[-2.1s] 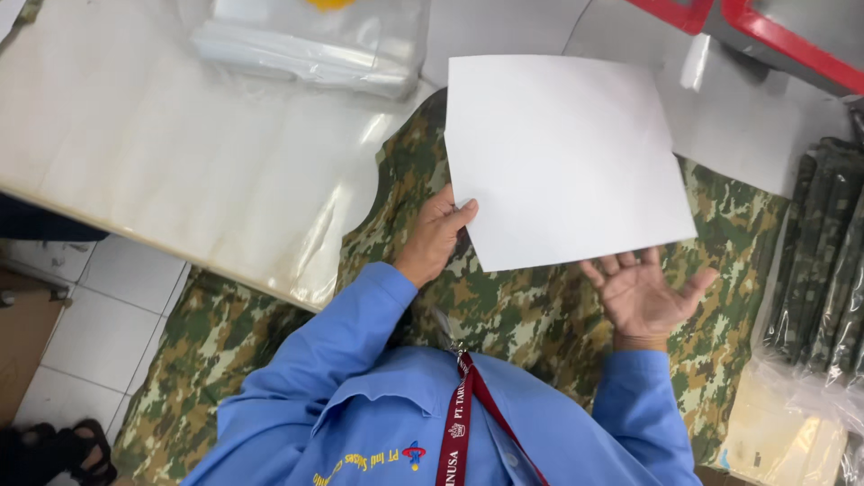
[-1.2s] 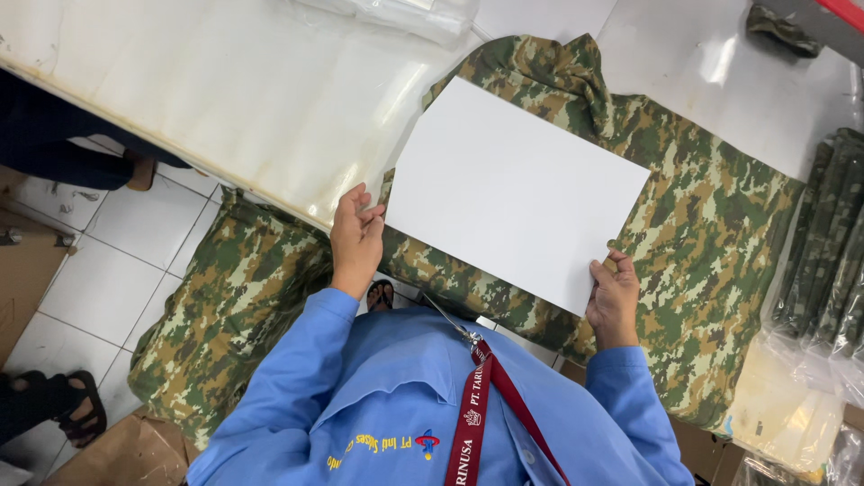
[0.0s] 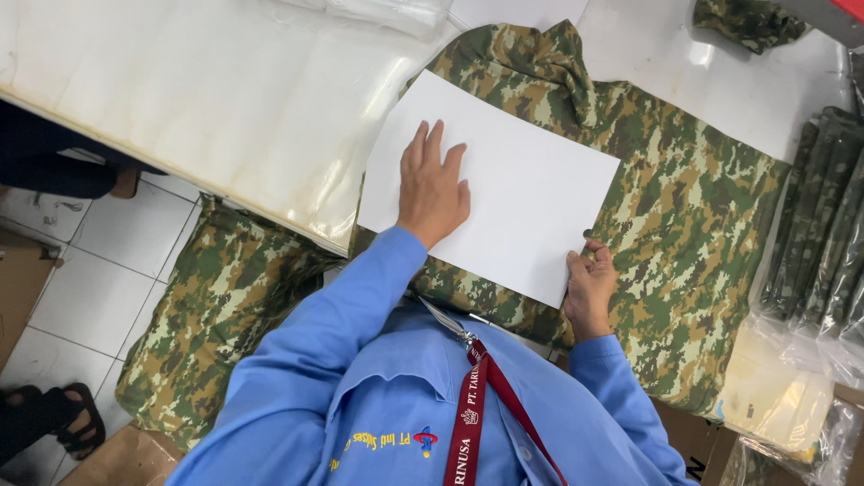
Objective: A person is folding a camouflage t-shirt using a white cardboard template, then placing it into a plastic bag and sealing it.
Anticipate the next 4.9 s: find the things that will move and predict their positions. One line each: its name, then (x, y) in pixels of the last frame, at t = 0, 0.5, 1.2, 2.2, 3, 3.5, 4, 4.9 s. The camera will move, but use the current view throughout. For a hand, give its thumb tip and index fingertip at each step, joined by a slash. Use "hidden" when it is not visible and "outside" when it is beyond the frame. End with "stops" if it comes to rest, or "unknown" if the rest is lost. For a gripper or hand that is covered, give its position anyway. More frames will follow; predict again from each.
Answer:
white cardboard template: (489, 189) (476, 196) (448, 216) stops
camouflage t-shirt: (597, 213) (597, 213) (610, 170) (577, 227) (575, 236) (577, 235) (583, 231) (569, 246)
left hand: (458, 190)/(459, 158) (482, 163)/(467, 136) (488, 158)/(468, 131) (470, 159)/(474, 167) (447, 172)/(473, 167) (446, 165)/(442, 178) (450, 163)/(447, 174) (450, 180)/(451, 162)
right hand: (576, 263)/(585, 252) (628, 193)/(633, 188) (560, 106)/(559, 83) (744, 178)/(741, 150) (749, 312)/(747, 303) (721, 237)/(761, 220) (600, 232)/(598, 196) (591, 269)/(597, 260)

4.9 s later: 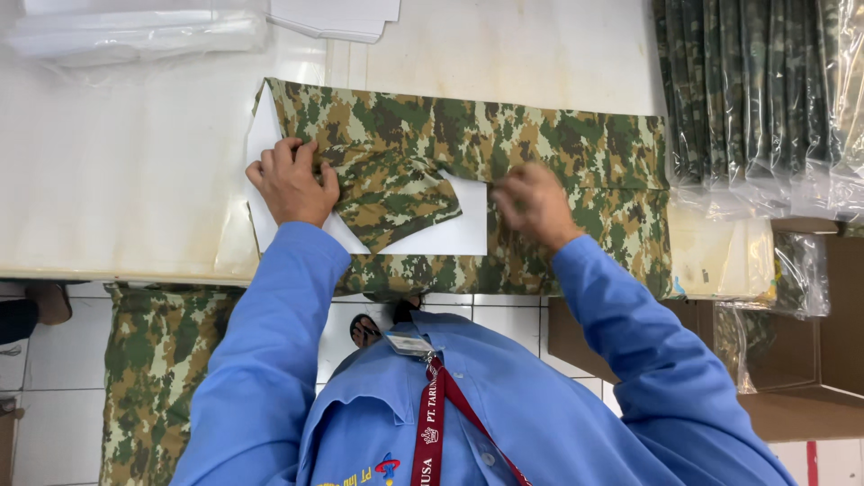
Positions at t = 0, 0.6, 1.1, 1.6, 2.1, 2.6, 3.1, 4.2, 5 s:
camouflage t-shirt: (462, 192) (458, 202) (458, 206) (471, 173) (457, 161) (458, 166) (427, 169) (435, 154) (446, 160)
left hand: (323, 174)/(315, 156) (255, 270)/(174, 281) (339, 354)/(342, 340) (296, 211)/(315, 209) (304, 165)/(294, 141) (317, 172)/(289, 116) (306, 163)/(280, 114) (293, 160)/(254, 114) (294, 172)/(304, 158)
right hand: (497, 206)/(499, 196) (677, 299)/(696, 310) (639, 325)/(632, 314) (708, 221)/(700, 216) (606, 100)/(600, 93) (383, 123)/(387, 114) (394, 133)/(387, 101) (314, 156)/(309, 154) (322, 165)/(313, 156)

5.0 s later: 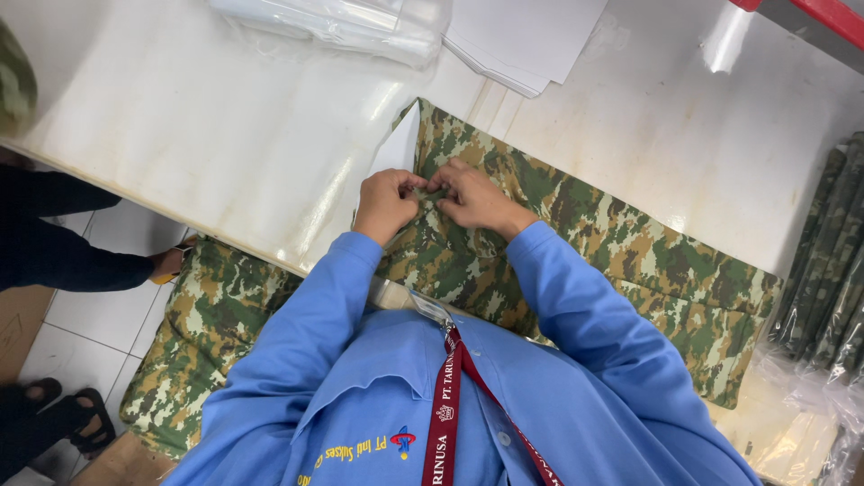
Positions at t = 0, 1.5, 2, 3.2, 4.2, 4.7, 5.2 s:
camouflage t-shirt: (560, 254) (556, 234) (530, 232) (518, 239) (540, 251) (601, 287) (601, 287)
small clear plastic clip: hidden hidden (608, 74) (403, 185) (418, 196) (426, 202) (426, 202)
left hand: (411, 203)/(425, 193) (411, 203)/(397, 180) (413, 203)/(393, 171) (412, 211)/(381, 157) (404, 212)/(390, 151) (405, 194)/(389, 155) (469, 224)/(479, 192)
right hand: (440, 209)/(435, 196) (635, 46)/(641, 28) (615, 60)/(619, 55) (409, 185)/(411, 190) (420, 199)/(410, 205) (482, 274)/(478, 248) (731, 363)/(756, 358)

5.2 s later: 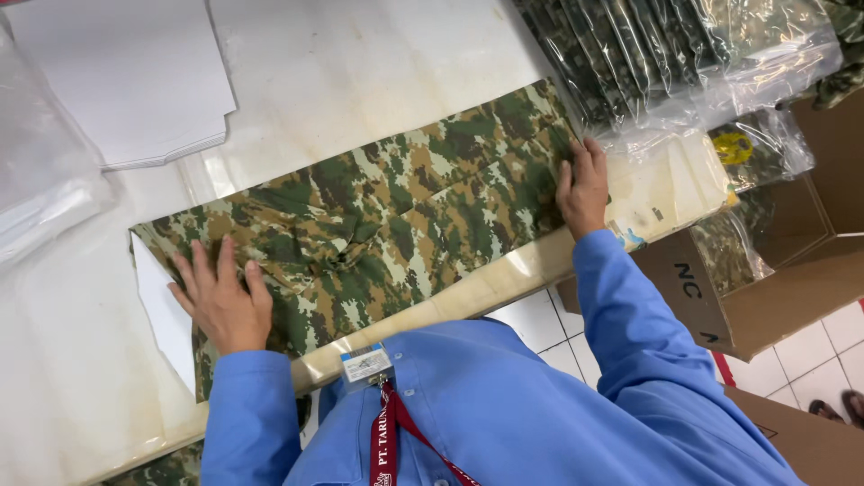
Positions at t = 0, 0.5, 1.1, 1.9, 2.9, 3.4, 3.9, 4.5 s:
white cardboard template: (161, 313) (161, 313) (161, 313) (161, 313) (161, 313) (161, 313) (161, 313) (172, 294)
camouflage t-shirt: (378, 227) (376, 231) (381, 224) (369, 236) (273, 272) (270, 255) (278, 270) (292, 261)
left hand: (251, 274)/(224, 247) (268, 266)/(239, 238) (369, 242)/(375, 235) (364, 249)/(351, 218) (179, 349)/(141, 348) (193, 366)/(128, 366) (198, 385)/(188, 393) (191, 389)/(172, 406)
right hand: (565, 172)/(574, 151) (561, 164)/(580, 144) (561, 140)/(572, 139) (531, 125)/(519, 120) (275, 234)/(258, 225) (341, 307)/(318, 249) (170, 214)/(149, 213) (128, 234)/(122, 229)

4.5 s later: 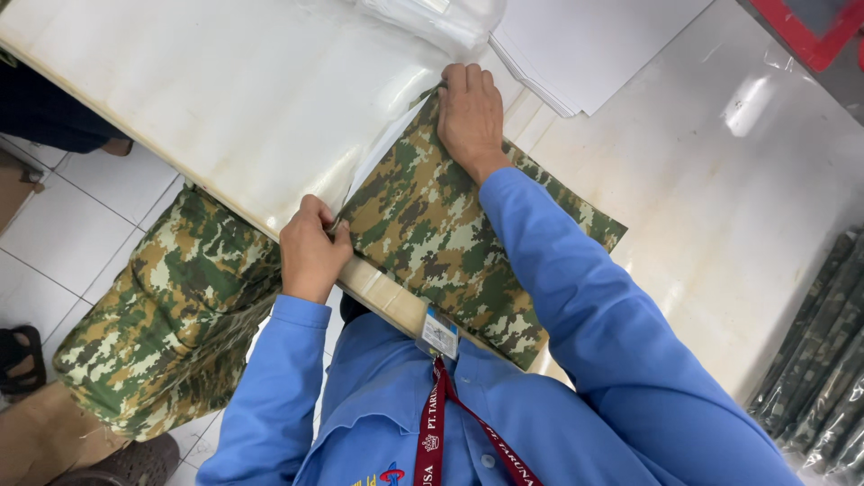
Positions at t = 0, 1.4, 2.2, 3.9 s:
white cardboard template: (382, 146) (513, 348) stops
camouflage t-shirt: (473, 229) (574, 264) stops
left hand: (344, 236)/(327, 235) (535, 323)/(549, 288) (559, 385)/(575, 382) (366, 198)/(374, 163)
right hand: (446, 101)/(449, 94) (577, 320)/(627, 303) (669, 297)/(691, 289) (610, 357)/(624, 357)

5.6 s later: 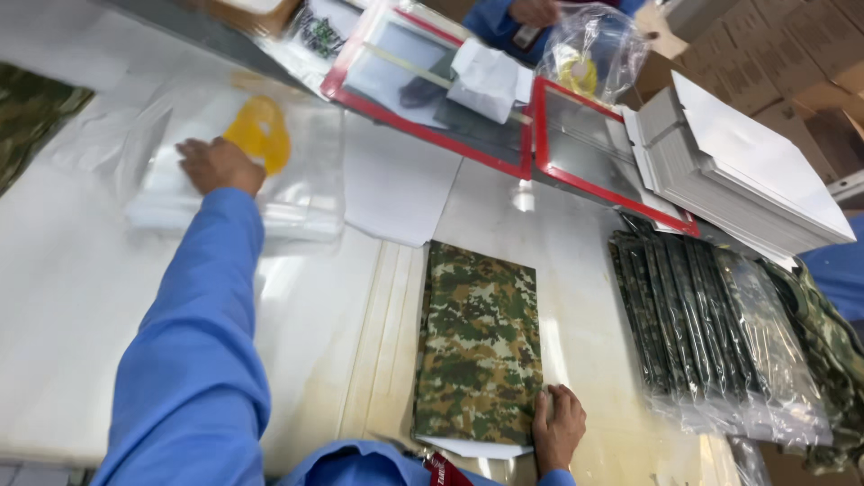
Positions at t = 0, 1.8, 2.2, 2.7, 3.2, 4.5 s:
clear plastic bag with yellow logo: (243, 155) hidden (517, 300) (505, 338) (522, 298) (483, 302)
right hand: (544, 404)/(552, 396) (562, 417)/(556, 409) (625, 433)/(592, 419) (593, 411)/(585, 406) (661, 374)/(617, 355) (538, 348)/(542, 376)

